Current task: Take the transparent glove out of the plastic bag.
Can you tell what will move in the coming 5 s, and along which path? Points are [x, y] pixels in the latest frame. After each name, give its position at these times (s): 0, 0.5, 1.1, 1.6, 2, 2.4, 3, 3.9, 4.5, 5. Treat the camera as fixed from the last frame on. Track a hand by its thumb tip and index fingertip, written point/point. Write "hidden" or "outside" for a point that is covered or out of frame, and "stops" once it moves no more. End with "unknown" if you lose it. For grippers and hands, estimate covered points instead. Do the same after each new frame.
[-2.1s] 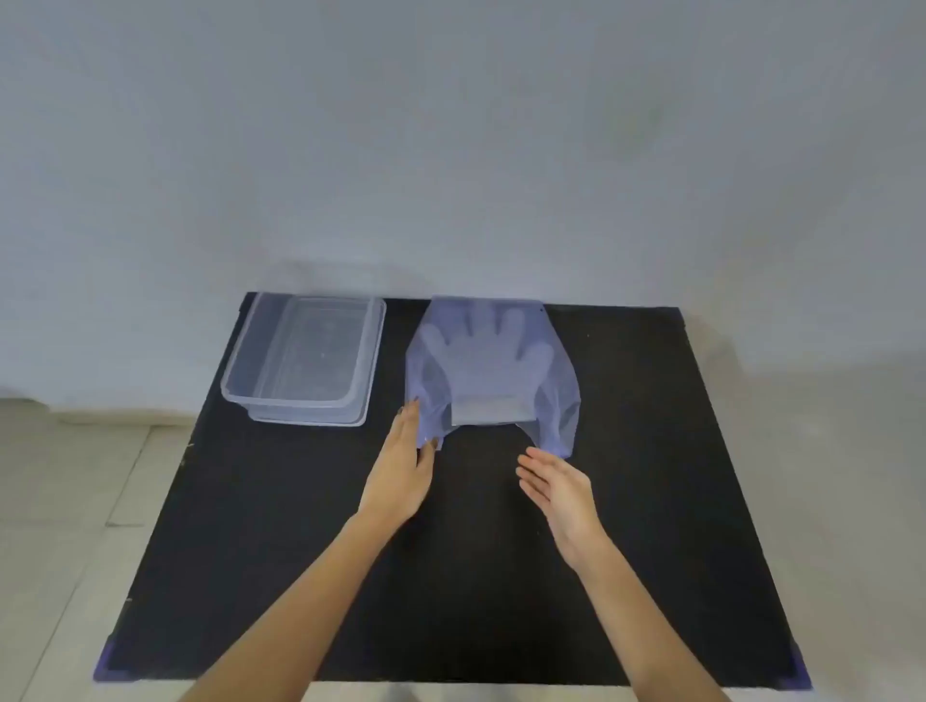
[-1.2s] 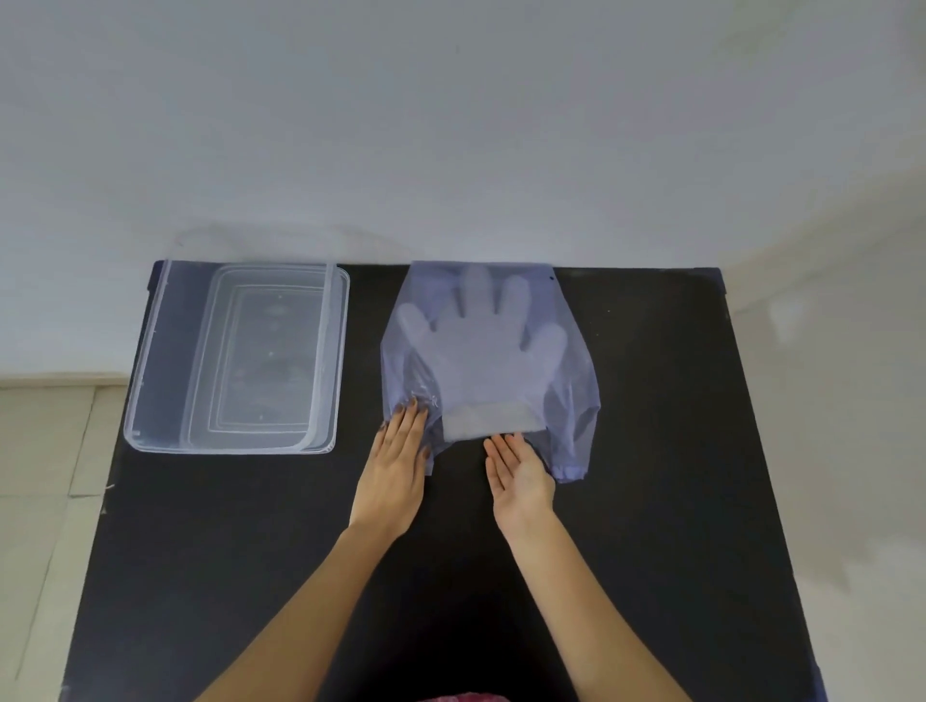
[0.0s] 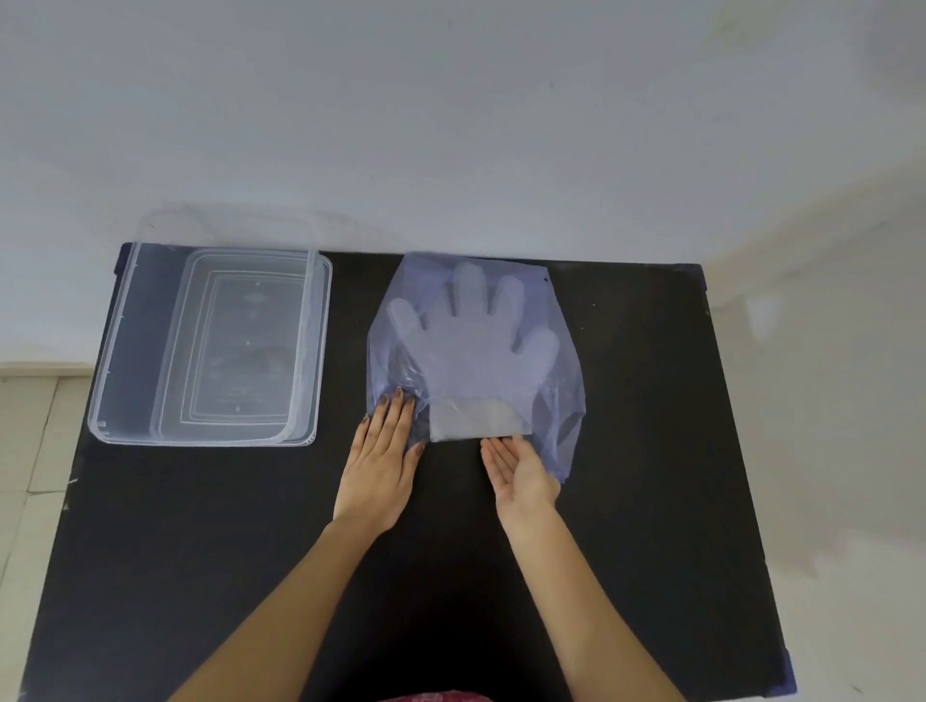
transparent plastic glove: [473, 362] [473, 362] [469, 351] [470, 348] [474, 385] [477, 388] [476, 385] [472, 386] [476, 438] [480, 475]
transparent plastic glove: [473, 365] [473, 365] [469, 354] [470, 351] [474, 388] [477, 391] [476, 388] [472, 388] [476, 441] [480, 477]
left hand: [415, 442]/[405, 395] [418, 442]/[404, 396] [417, 442]/[404, 396] [420, 446]/[404, 398] [420, 446]/[404, 398] [420, 460]/[428, 437] [440, 447]/[442, 429] [458, 452]/[461, 439] [455, 505]/[458, 492] [463, 541]/[465, 524]
right hand: [505, 434]/[499, 438] [483, 429]/[481, 436] [486, 408]/[484, 413] [478, 406]/[483, 407] [480, 458]/[483, 454] [491, 453]/[492, 450] [509, 440]/[506, 436] [531, 399]/[543, 360] [527, 392]/[541, 362] [516, 503]/[517, 518]

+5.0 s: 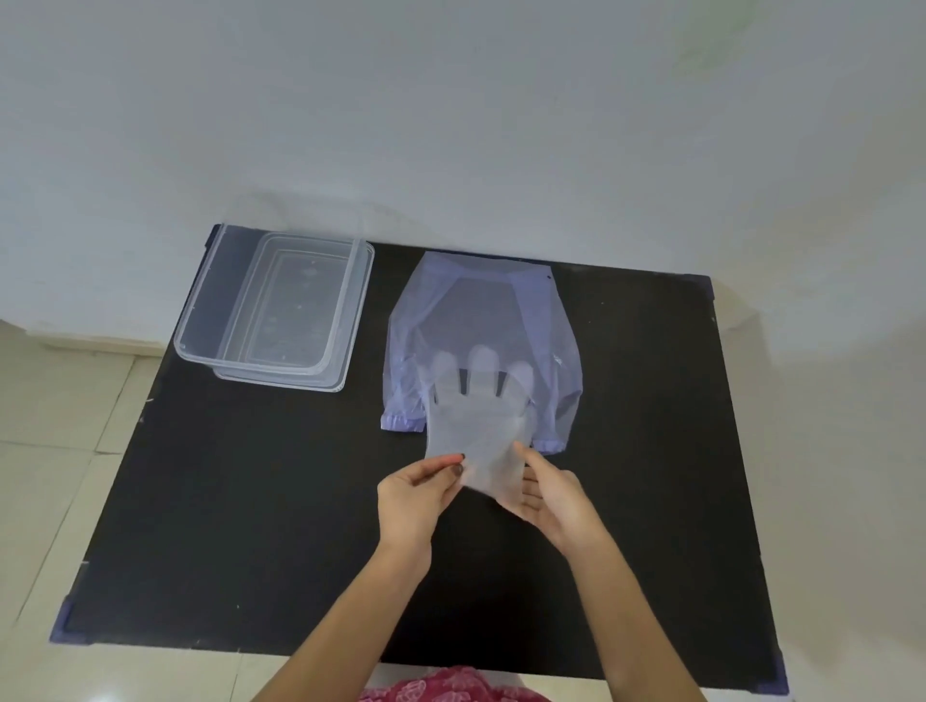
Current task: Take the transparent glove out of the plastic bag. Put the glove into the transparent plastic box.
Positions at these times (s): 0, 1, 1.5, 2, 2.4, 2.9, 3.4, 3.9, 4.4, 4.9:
transparent plastic glove: [479, 424] [514, 463] [482, 465] [441, 466] [441, 511] [447, 531] stops
transparent plastic glove: [479, 427] [517, 459] [497, 448] [459, 436] [445, 490] [448, 512] [456, 511] stops
left hand: [457, 472]/[460, 458] [431, 394]/[419, 370] [418, 497]/[422, 485] [384, 526]/[384, 476] [408, 573]/[394, 522] [405, 586]/[399, 553] [393, 618]/[397, 607] [408, 600]/[410, 592] [416, 595]/[423, 586] [417, 590]/[420, 569]
right hand: [509, 452]/[510, 470] [552, 461]/[556, 452] [496, 454]/[505, 438] [495, 466]/[500, 447] [501, 534]/[505, 524] [517, 557]/[512, 542] [469, 612]/[469, 558] [469, 615]/[463, 556] [514, 585]/[517, 563] [517, 548]/[513, 556]

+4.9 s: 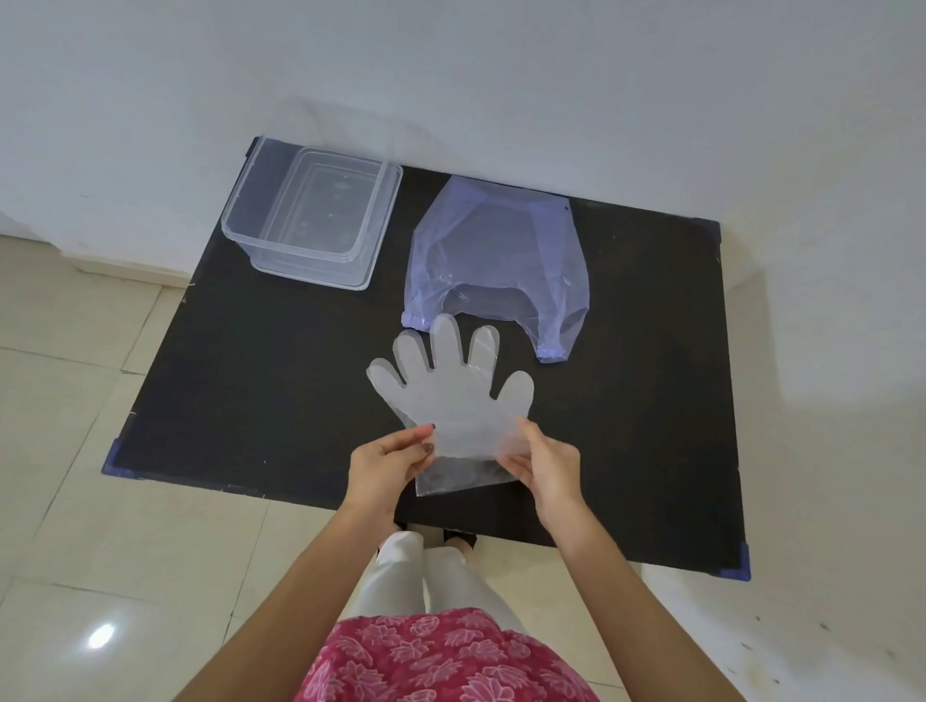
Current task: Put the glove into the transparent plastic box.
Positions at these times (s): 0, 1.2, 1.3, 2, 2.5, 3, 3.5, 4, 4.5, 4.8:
transparent plastic glove: [456, 405] [445, 409] [444, 400] [335, 212] [304, 93] [308, 80] [309, 149] [308, 163] [320, 178] [326, 190]
left hand: [426, 445]/[429, 430] [400, 424]/[393, 399] [393, 409]/[387, 385] [265, 191]/[275, 164] [234, 61]/[248, 53] [241, 87]/[239, 44] [258, 153]/[259, 102] [271, 165]/[270, 125] [310, 202]/[323, 158] [320, 231]/[329, 197]
right hand: [516, 425]/[512, 433] [493, 394]/[485, 376] [489, 379]/[481, 363] [396, 202]/[399, 181] [339, 78]/[364, 67] [328, 102]/[367, 77] [327, 186]/[363, 161] [335, 214]/[346, 198] [335, 221]/[349, 193] [331, 226]/[349, 196]

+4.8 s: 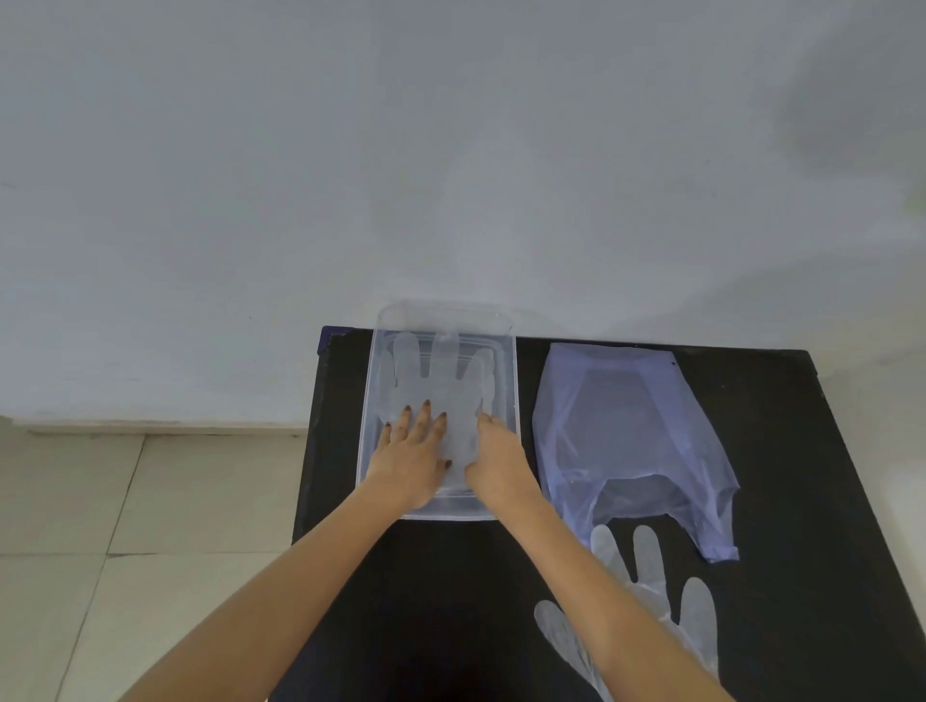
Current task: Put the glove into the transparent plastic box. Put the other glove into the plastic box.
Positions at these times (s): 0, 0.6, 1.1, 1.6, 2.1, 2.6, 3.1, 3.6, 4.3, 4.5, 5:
transparent plastic glove: [441, 402] [441, 424] stops
left hand: [447, 457]/[442, 407] [438, 474]/[458, 407] [467, 478]/[491, 418] [467, 488]/[495, 425] [469, 441]/[464, 378] [471, 407]/[455, 343] [478, 414]/[463, 367] [586, 577]/[587, 543] outside outside outside
right hand: [471, 461]/[476, 411] [539, 411]/[539, 388] [515, 422]/[514, 400] [516, 424]/[514, 401] [517, 426]/[518, 403] [515, 426]/[515, 403] [536, 432]/[540, 408] [686, 586]/[681, 552] outside/[735, 695] outside outside

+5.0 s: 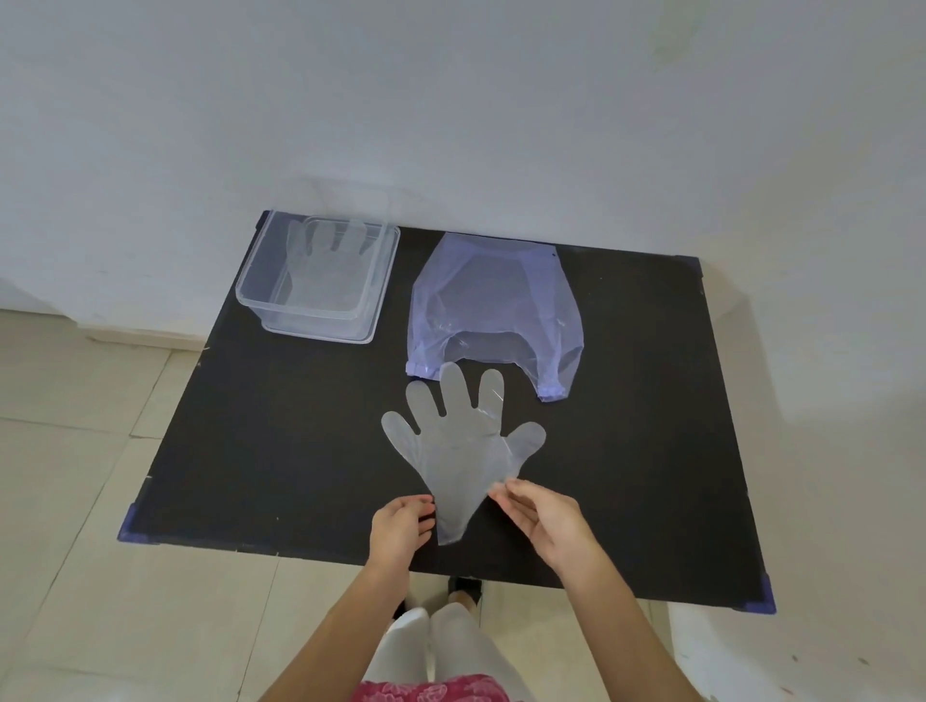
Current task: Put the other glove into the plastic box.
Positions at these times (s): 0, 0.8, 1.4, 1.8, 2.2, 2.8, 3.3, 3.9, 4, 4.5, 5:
transparent plastic glove: [462, 454] [465, 448] [460, 455] [459, 436] [404, 370] [320, 232] [317, 183] [327, 239] [329, 248] [335, 266] [341, 276]
left hand: [421, 509]/[431, 501] [437, 490]/[440, 475] [430, 496]/[431, 473] [420, 458]/[424, 436] [339, 371]/[343, 345] [247, 214]/[244, 189] [250, 189]/[244, 136] [270, 241]/[276, 212] [274, 248]/[280, 226] [303, 271]/[311, 249] [316, 281]/[314, 247]
right hand: [505, 489]/[503, 485] [518, 481]/[516, 485] [494, 490]/[495, 451] [488, 435]/[493, 399] [420, 351]/[429, 318] [328, 215]/[354, 198] [320, 192]/[352, 161] [330, 253]/[342, 238] [333, 258]/[344, 248] [340, 282]/[344, 272] [342, 291]/[349, 272]

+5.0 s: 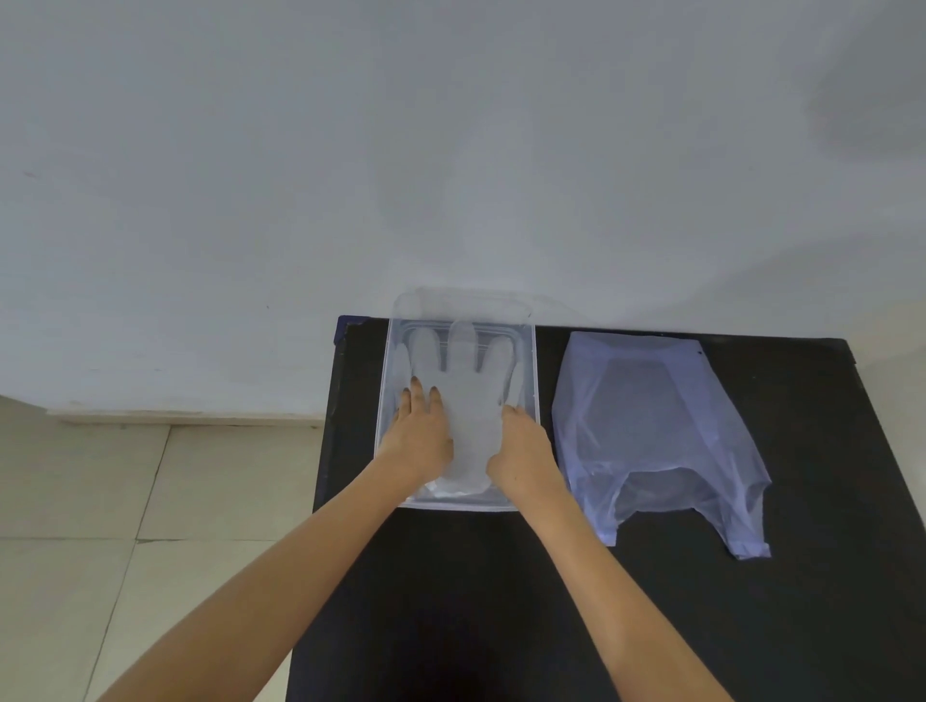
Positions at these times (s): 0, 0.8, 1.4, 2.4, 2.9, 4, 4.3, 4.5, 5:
left hand: [448, 432]/[432, 380] [453, 444]/[472, 384] [433, 434]/[459, 382] [499, 432]/[503, 371] [504, 433]/[507, 366] [482, 436]/[491, 374] [479, 447]/[473, 373] [458, 471]/[458, 388] [501, 462]/[512, 402]
right hand: [497, 455]/[494, 420] [490, 448]/[500, 412] [550, 420]/[557, 402] [540, 425]/[533, 410] stops

